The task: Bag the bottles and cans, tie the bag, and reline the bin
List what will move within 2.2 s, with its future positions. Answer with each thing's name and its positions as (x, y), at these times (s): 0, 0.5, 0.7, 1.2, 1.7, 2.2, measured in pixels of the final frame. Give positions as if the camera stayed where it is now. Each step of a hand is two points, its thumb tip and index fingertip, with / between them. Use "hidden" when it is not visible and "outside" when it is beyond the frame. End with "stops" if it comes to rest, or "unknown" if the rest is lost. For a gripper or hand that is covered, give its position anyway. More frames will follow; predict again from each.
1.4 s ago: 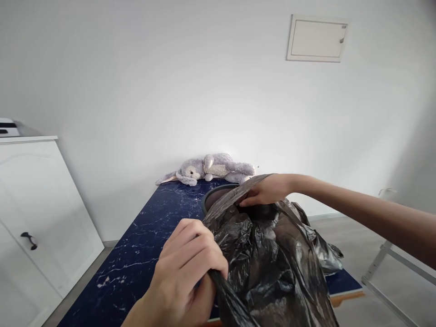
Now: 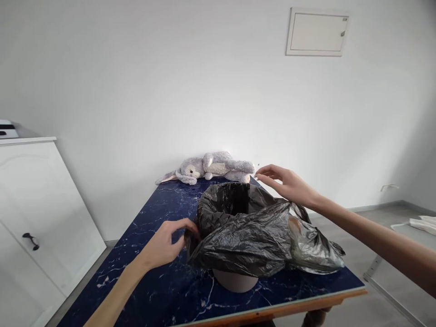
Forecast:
black plastic bin liner: (238, 231) (242, 236) (244, 238) (241, 239) (228, 227) (244, 192)
small round gray bin: (235, 254) (235, 254) (235, 254) (235, 254) (232, 229) (244, 193)
left hand: (189, 232)/(197, 237) (204, 241)/(208, 256) (210, 246)/(211, 257) (203, 243)/(196, 233) (225, 266)/(198, 224) (203, 251)/(194, 230)
right hand: (257, 180)/(253, 180) (297, 239)/(290, 244) (293, 256)/(288, 267) (301, 251)/(296, 247) (243, 236)/(248, 208) (247, 196)/(255, 177)

